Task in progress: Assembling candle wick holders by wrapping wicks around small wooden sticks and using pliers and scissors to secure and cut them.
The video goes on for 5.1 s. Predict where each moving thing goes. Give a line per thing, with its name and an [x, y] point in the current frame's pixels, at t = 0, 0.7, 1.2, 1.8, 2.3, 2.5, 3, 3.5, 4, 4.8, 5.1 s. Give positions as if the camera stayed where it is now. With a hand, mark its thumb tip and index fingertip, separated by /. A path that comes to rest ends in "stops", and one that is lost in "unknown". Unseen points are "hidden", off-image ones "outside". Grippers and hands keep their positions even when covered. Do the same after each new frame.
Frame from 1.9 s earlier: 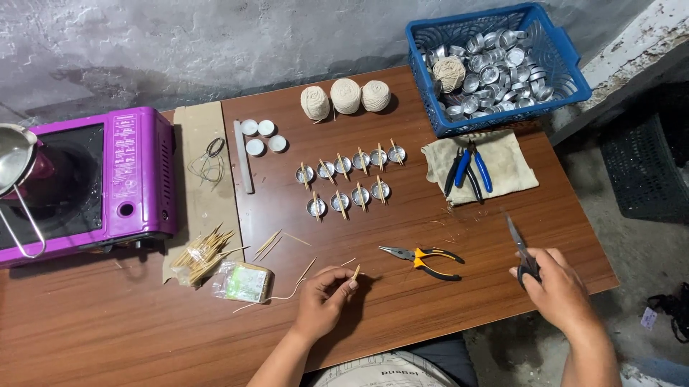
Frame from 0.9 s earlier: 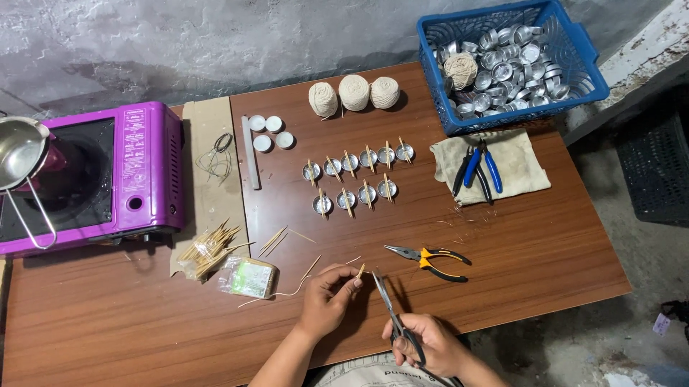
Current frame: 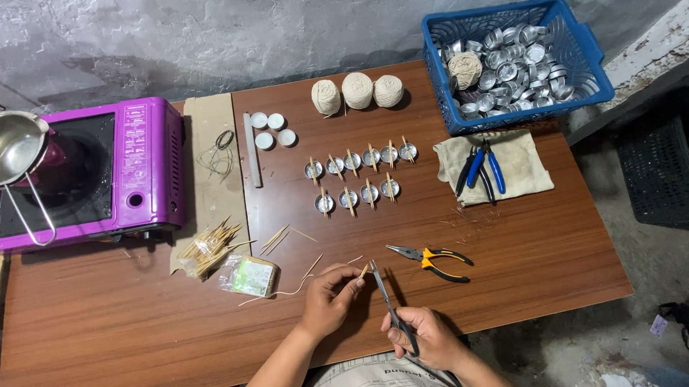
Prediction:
black-handled scissors: [392, 312] [417, 304] [540, 255] [526, 243] [517, 249] stops
yellow and black needle-nose pliers: [426, 258] [426, 258] [426, 258] [426, 258] [426, 258] [429, 259] [473, 249] [478, 285] [418, 337] stops
wooden stick holder with wick: [363, 274] [356, 273] [355, 275] [352, 276] [354, 276] [354, 277] [355, 280] [355, 286] [357, 311] [363, 316] [363, 315]
left hand: [362, 280]/[364, 275] [357, 279]/[359, 274] [356, 282]/[357, 276] [353, 289]/[352, 278] [355, 288]/[354, 278] [355, 287]/[354, 278] [357, 291]/[357, 283] [358, 296]/[358, 290] [358, 313]/[362, 311] [364, 318]/[368, 315] [362, 316]/[368, 314]
right hand: [385, 332]/[385, 333] [410, 325]/[403, 300] [521, 268]/[548, 263] [513, 267]/[528, 271] [440, 294]/[439, 263] [435, 279]/[437, 262] [490, 265]/[489, 263] [497, 307]/[456, 283] [441, 339]/[415, 347] [432, 338]/[418, 349] [428, 330]/[423, 343]

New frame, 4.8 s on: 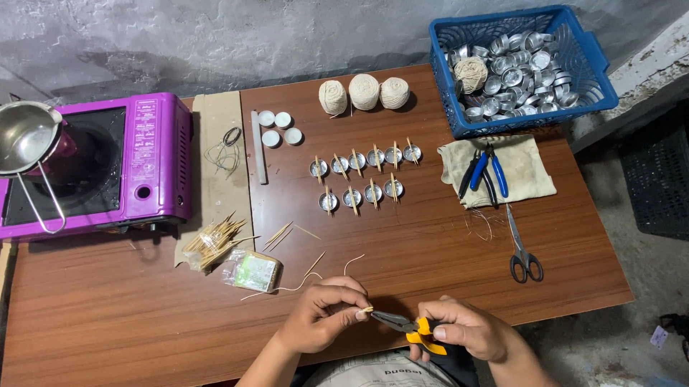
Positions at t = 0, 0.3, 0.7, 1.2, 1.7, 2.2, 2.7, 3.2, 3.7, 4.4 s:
yellow and black needle-nose pliers: [419, 330] [417, 329] [412, 329] [411, 328] [404, 321] [408, 306] [408, 308] [404, 323] [400, 322] [406, 311]
wooden stick holder with wick: [366, 311] [366, 310] [365, 310] [366, 304] [361, 296] [368, 275] [368, 277] [363, 296] [358, 298] [366, 285]
left hand: [367, 313]/[371, 310] [365, 311]/[371, 310] [360, 300]/[369, 303] [359, 295]/[369, 298] [361, 297]/[355, 252] [363, 298]/[368, 294] [362, 293]/[367, 283] [360, 289]/[369, 287] [358, 294]/[366, 286] [366, 298]/[355, 279]
right hand: [434, 334]/[420, 345] [430, 327]/[425, 340] [421, 326]/[420, 337] [419, 324]/[418, 336] [411, 316]/[406, 328] [415, 305]/[414, 320] [417, 307]/[413, 320] [412, 320]/[410, 333] [409, 317]/[405, 329] [415, 309]/[409, 323]

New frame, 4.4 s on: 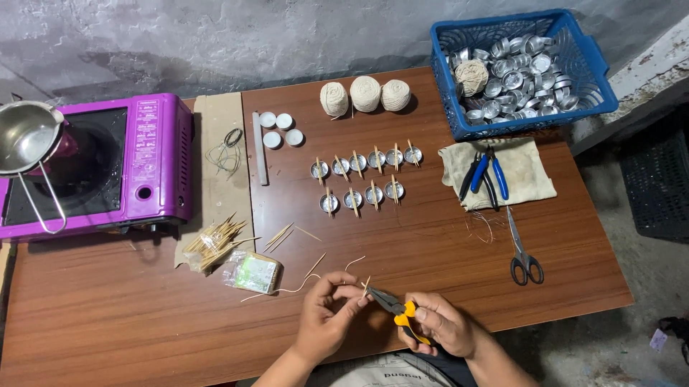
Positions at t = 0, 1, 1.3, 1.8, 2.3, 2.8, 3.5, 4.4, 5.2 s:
yellow and black needle-nose pliers: [406, 314] [401, 322] [406, 311] [406, 309] [405, 317] [422, 263] [417, 262] stops
wooden stick holder with wick: [366, 287] [373, 291] [369, 282] [369, 281] [371, 281] [355, 276] [367, 291] [382, 325] [389, 316]
left hand: [365, 300]/[355, 281] [369, 302]/[376, 277] [362, 289]/[366, 287] [367, 303]/[364, 299] [372, 288]/[373, 280] [356, 295]/[355, 283] [367, 307]/[364, 293] [371, 336]/[377, 329] [377, 327]/[380, 323]
right hand: [414, 312]/[409, 325] [408, 317]/[396, 330] [414, 310]/[410, 322] [414, 307]/[405, 318] [412, 311]/[404, 327] [422, 275]/[426, 276] [403, 285]/[412, 267] [385, 322]/[383, 319] [404, 314]/[385, 313]

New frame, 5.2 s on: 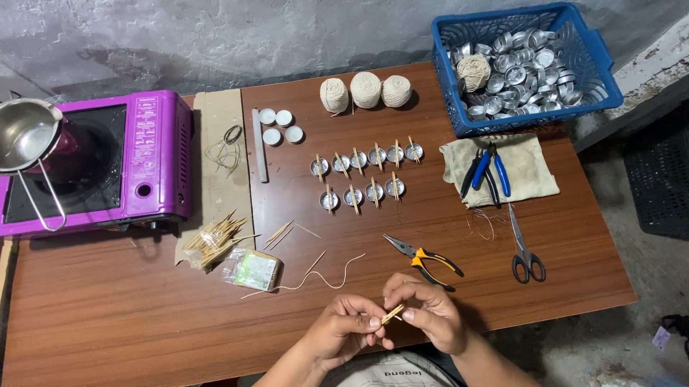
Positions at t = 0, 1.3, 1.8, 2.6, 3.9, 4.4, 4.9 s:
wooden stick holder with wick: [392, 315] [379, 293] [390, 310] [377, 288] [364, 273] stops
left hand: [380, 325]/[384, 321] [372, 307]/[375, 302] [380, 322]/[385, 321] [372, 300]/[374, 295] [361, 283]/[355, 272] unknown
right hand: [407, 312]/[388, 311] [392, 292]/[387, 280] [396, 306]/[391, 310] [398, 283]/[391, 275] [551, 113]/[552, 110] [558, 69]/[559, 60] [573, 56]/[579, 46]

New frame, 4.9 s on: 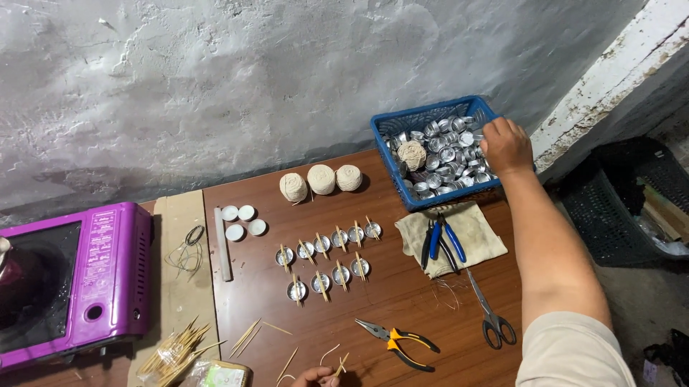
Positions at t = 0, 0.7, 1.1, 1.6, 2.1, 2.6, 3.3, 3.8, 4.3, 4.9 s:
wooden stick holder with wick: [341, 365] [339, 356] [337, 371] [322, 366] [328, 381] [369, 283] [368, 279] [364, 298] stops
aluminium tealight cup: hidden [427, 220] [379, 286] [363, 323] stops
pair of thin wooden sticks: [244, 338] [244, 338] [244, 338] [244, 338] [244, 338] [244, 338] [244, 338] [244, 338] [239, 331] [232, 323]
left hand: [338, 383]/[330, 370] [335, 371]/[331, 363] outside/[328, 380] [318, 386]/[312, 379] outside outside outside outside [224, 346]/[224, 339] [226, 335]/[228, 325]
right hand: [487, 140]/[488, 134] [428, 216]/[430, 205] [378, 270]/[379, 268] [364, 356]/[360, 348] outside [374, 293]/[375, 291] [375, 283]/[378, 288] [376, 348]/[371, 325] [406, 342]/[400, 342] [406, 353]/[399, 354]

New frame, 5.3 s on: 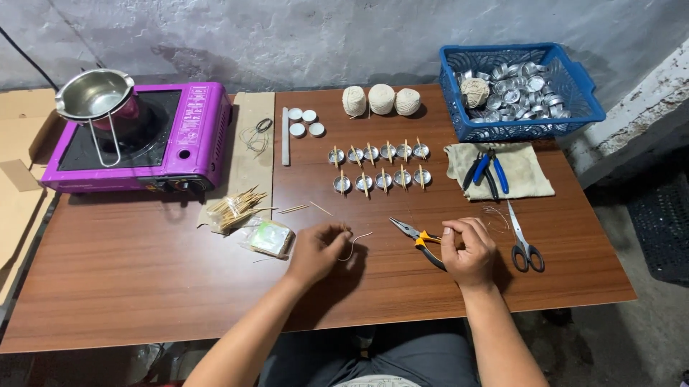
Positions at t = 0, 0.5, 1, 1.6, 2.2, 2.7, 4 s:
pair of thin wooden sticks: [344, 231] [369, 253] [371, 253] [382, 254] [378, 252] [371, 256] [371, 259]
short piece of wick string: [348, 258] [348, 258] [348, 258] [361, 236] [363, 236] [363, 248] [368, 253]
left hand: [349, 236]/[351, 230] [367, 264]/[370, 257] [364, 267]/[369, 259] [356, 243]/[355, 243] [362, 247]/[364, 239] [367, 250]/[369, 245] [366, 250]/[369, 242]
right hand: [450, 226]/[444, 226] [449, 226]/[443, 226] [375, 254]/[370, 245] [384, 246]/[378, 245] [379, 255]/[374, 243] [375, 260]/[370, 257] [376, 259]/[382, 251]

